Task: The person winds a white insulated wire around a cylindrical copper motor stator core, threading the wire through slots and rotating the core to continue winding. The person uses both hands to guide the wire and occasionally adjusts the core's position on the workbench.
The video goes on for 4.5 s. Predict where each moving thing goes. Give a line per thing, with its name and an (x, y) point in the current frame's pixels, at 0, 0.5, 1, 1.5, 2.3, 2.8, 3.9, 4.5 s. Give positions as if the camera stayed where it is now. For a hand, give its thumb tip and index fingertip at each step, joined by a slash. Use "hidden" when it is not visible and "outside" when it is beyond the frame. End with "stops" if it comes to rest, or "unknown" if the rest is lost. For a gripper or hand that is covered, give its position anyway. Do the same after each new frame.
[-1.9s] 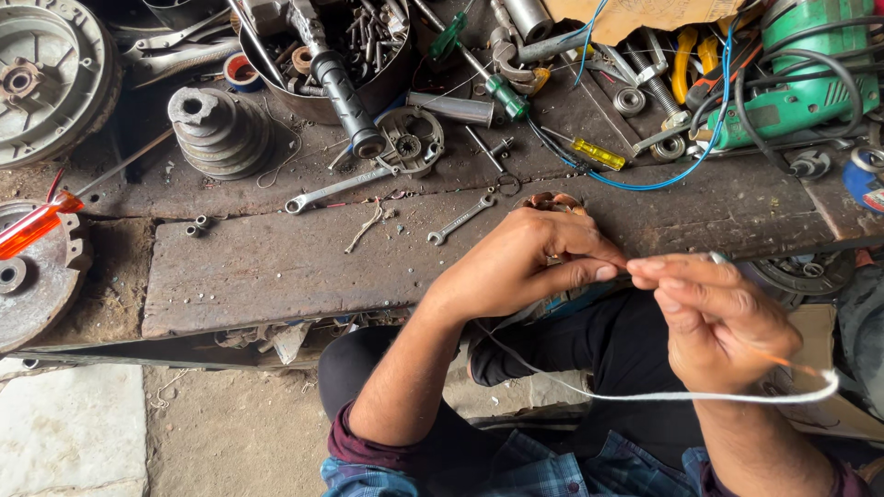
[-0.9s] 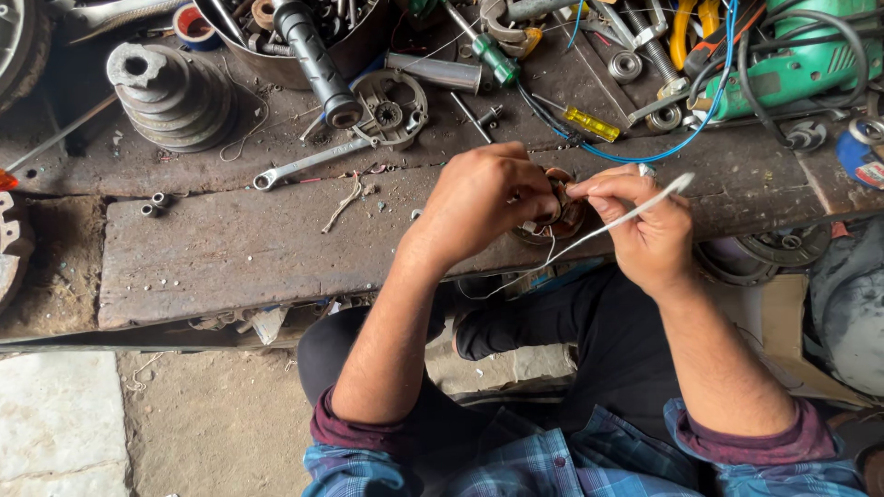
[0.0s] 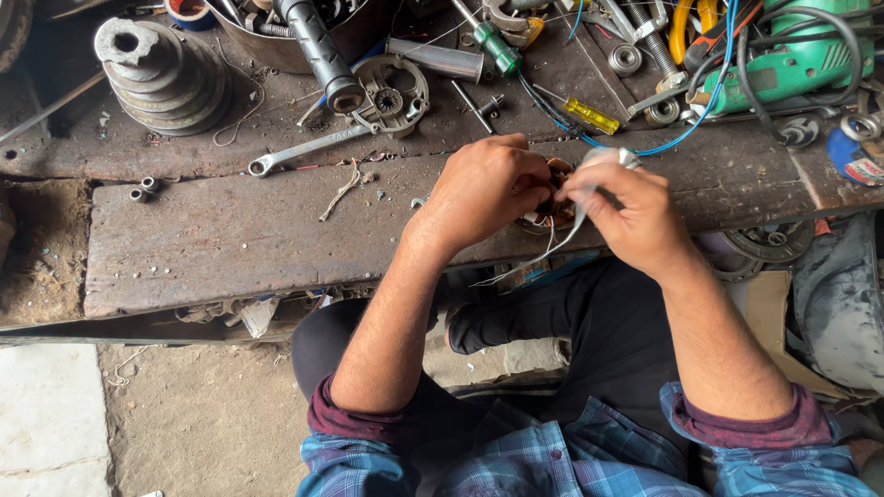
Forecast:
white winding cord with copper wire tip: (573, 228) (536, 213) (534, 216) (548, 224) (570, 263) (616, 280) (582, 248) (602, 273)
copper-wound motor stator core: (550, 196) (548, 196) (551, 199) (553, 184) (553, 184) (553, 184) (537, 180) (534, 175)
left hand: (542, 196)/(544, 183) (552, 201)/(566, 179) (545, 202)/(550, 194) (576, 190)/(562, 165) (581, 249)/(567, 213) (547, 239)/(536, 230) (548, 211)/(549, 196) (533, 188)/(540, 166)
right hand: (572, 190)/(573, 186) (557, 206)/(563, 192) (572, 245)/(572, 250) (702, 317)/(701, 318) (615, 348)/(600, 342) (724, 354)/(730, 360) (607, 280)/(594, 281) (668, 318)/(652, 306)

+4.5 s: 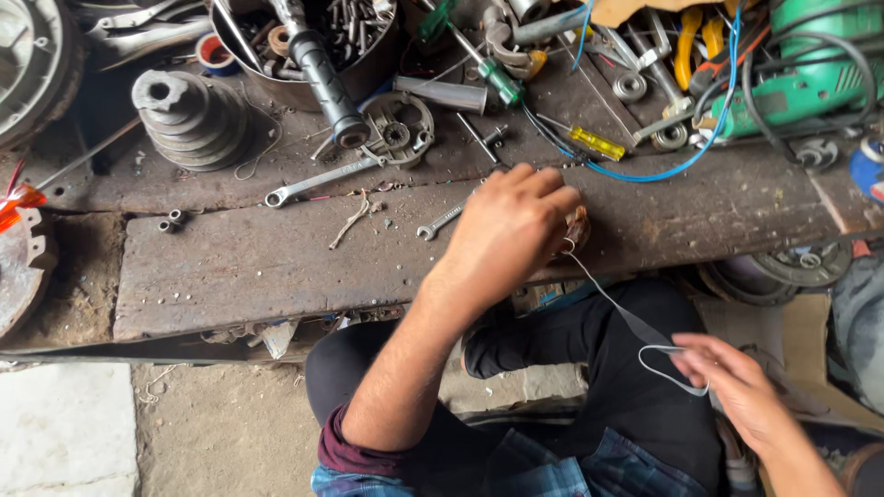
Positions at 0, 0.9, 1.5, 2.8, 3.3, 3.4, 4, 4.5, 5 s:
white winding cord with copper wire tip: (624, 313) (597, 278) (588, 273) (605, 300) (622, 303) (634, 309) (595, 307) (589, 310) (602, 306)
copper-wound motor stator core: (555, 225) (559, 215) (567, 223) (570, 225) stops
left hand: (554, 233)/(561, 212) (570, 237)/(570, 234) (557, 266)/(560, 262) (563, 251)/(564, 244) (560, 263)/(561, 252) (558, 262)/(562, 252) (563, 260)/(568, 251) (566, 267)/(573, 253) (573, 260)/(577, 241)
right hand: (694, 358)/(677, 344) (605, 296)/(590, 299) (599, 280)/(584, 290) (624, 317)/(613, 318) (644, 329)/(628, 327) (670, 341)/(655, 344) (636, 311)/(619, 323) (625, 315)/(611, 330) (644, 315)/(635, 336)

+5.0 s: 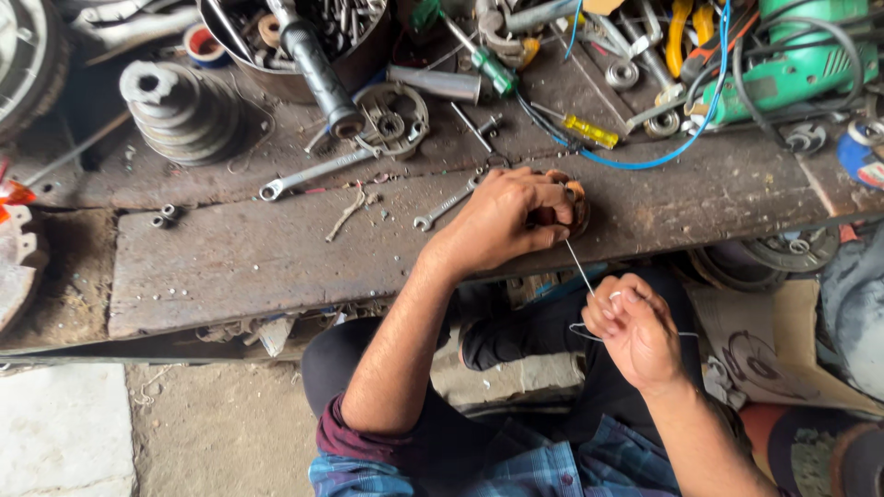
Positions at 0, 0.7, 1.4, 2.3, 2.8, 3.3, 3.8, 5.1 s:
white winding cord with copper wire tip: (588, 286) (595, 287) (619, 309) (602, 314) (595, 316) (649, 321) (656, 288) (553, 316)
left hand: (557, 241)/(560, 221) (558, 243)/(559, 223) (601, 305)/(608, 267) (558, 260)/(550, 247) (581, 263)/(561, 233) (663, 302)/(638, 290) (643, 283)/(625, 277) (599, 280)/(608, 267)
right hand: (631, 292)/(623, 314) (627, 310)/(630, 332) (655, 321)/(637, 325) (658, 372)/(642, 376) (654, 336)/(637, 333) (673, 346)/(654, 349) (668, 310)/(656, 296) (624, 285)/(611, 307)

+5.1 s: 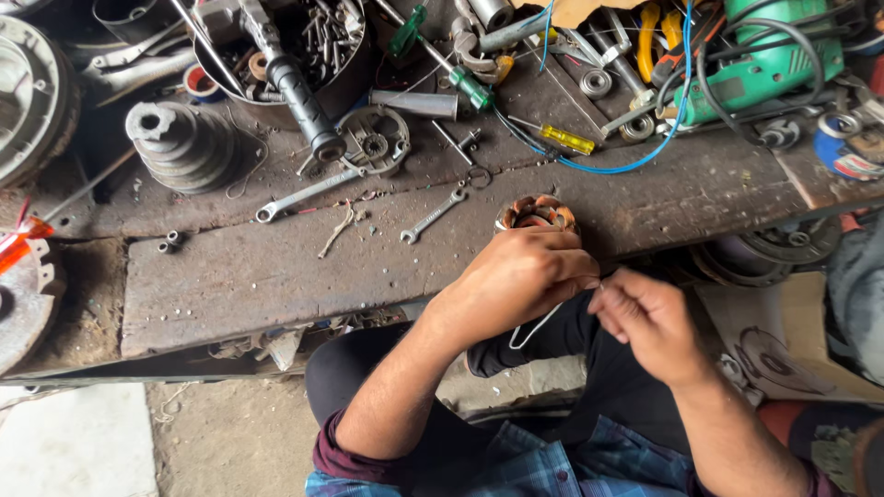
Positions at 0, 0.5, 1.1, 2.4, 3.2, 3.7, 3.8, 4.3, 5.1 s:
white winding cord with copper wire tip: (539, 324) (539, 294) (588, 341) (598, 335) (517, 327) (590, 238) (532, 206) (551, 336) (576, 287)
left hand: (579, 288)/(587, 275) (448, 175)/(449, 180) (629, 282)/(598, 271) (616, 327)/(622, 310) (551, 265)/(561, 244) (510, 196)/(531, 183) (425, 125)/(431, 144) (620, 291)/(604, 284) (587, 240)/(551, 249)
right hand: (608, 290)/(597, 312) (627, 302)/(605, 306) (610, 225)/(618, 212) (626, 262)/(627, 253) (598, 342)/(587, 346) (647, 315)/(636, 322) (663, 308)/(648, 321) (623, 266)/(619, 276) (554, 273)/(566, 262)

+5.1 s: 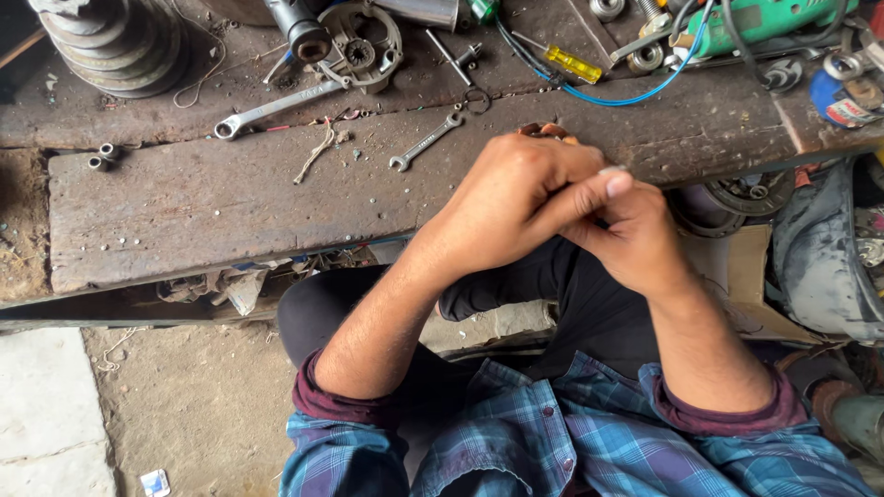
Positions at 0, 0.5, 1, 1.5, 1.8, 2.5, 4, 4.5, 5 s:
white winding cord with copper wire tip: (593, 235) (635, 186) (616, 197) (629, 166) (626, 177) (557, 154) (630, 244) (601, 226) (683, 265)
left hand: (627, 181)/(576, 191) (612, 204)/(576, 211) (579, 151)/(582, 127) (539, 110)/(536, 98) (521, 107)/(510, 88) (564, 158)/(562, 136) (610, 149)/(619, 134) (630, 188)/(629, 170) (673, 217)/(674, 165)
right hand: (558, 218)/(573, 206) (654, 151)/(658, 145) (654, 94)/(643, 93) (630, 109)/(636, 103) (627, 115)/(634, 111) (565, 135)/(565, 116) (719, 336)/(727, 342) (594, 274)/(590, 272) (739, 303)/(745, 312)

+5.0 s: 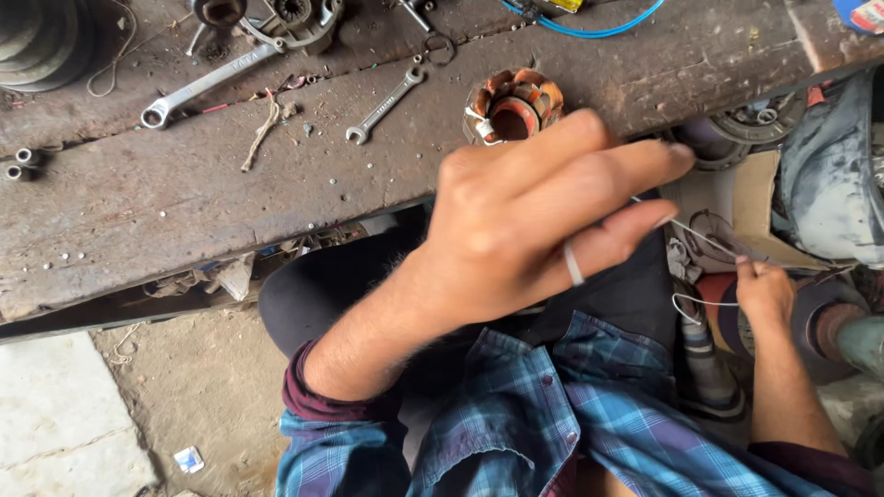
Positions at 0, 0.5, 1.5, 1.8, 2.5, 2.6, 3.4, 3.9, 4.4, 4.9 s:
white winding cord with copper wire tip: (677, 224) (621, 212) (624, 196) (618, 191) (625, 220) (629, 216) (623, 225) (588, 201) (606, 207) (569, 207)
copper-wound motor stator core: (512, 116) (512, 116) (512, 116) (512, 116) (533, 116) (531, 119) (527, 116) (532, 116) (526, 114) (538, 118)
left hand: (665, 212)/(665, 156) (671, 243)/(692, 189) (658, 172)/(663, 127) (651, 133)/(656, 99) (547, 134)/(553, 127) (541, 140)/(550, 129) (529, 159)/(524, 150) (539, 150)/(542, 137) (534, 157)/(542, 139) (537, 160)/(537, 151)
right hand: (735, 247)/(740, 255) (592, 218)/(576, 215) (641, 199)/(640, 224) (645, 200)/(648, 230) (703, 263)/(705, 293) (717, 270)/(713, 293) (719, 268)/(719, 290) (606, 219)/(616, 207) (674, 258)/(650, 273) (621, 207)/(610, 238)

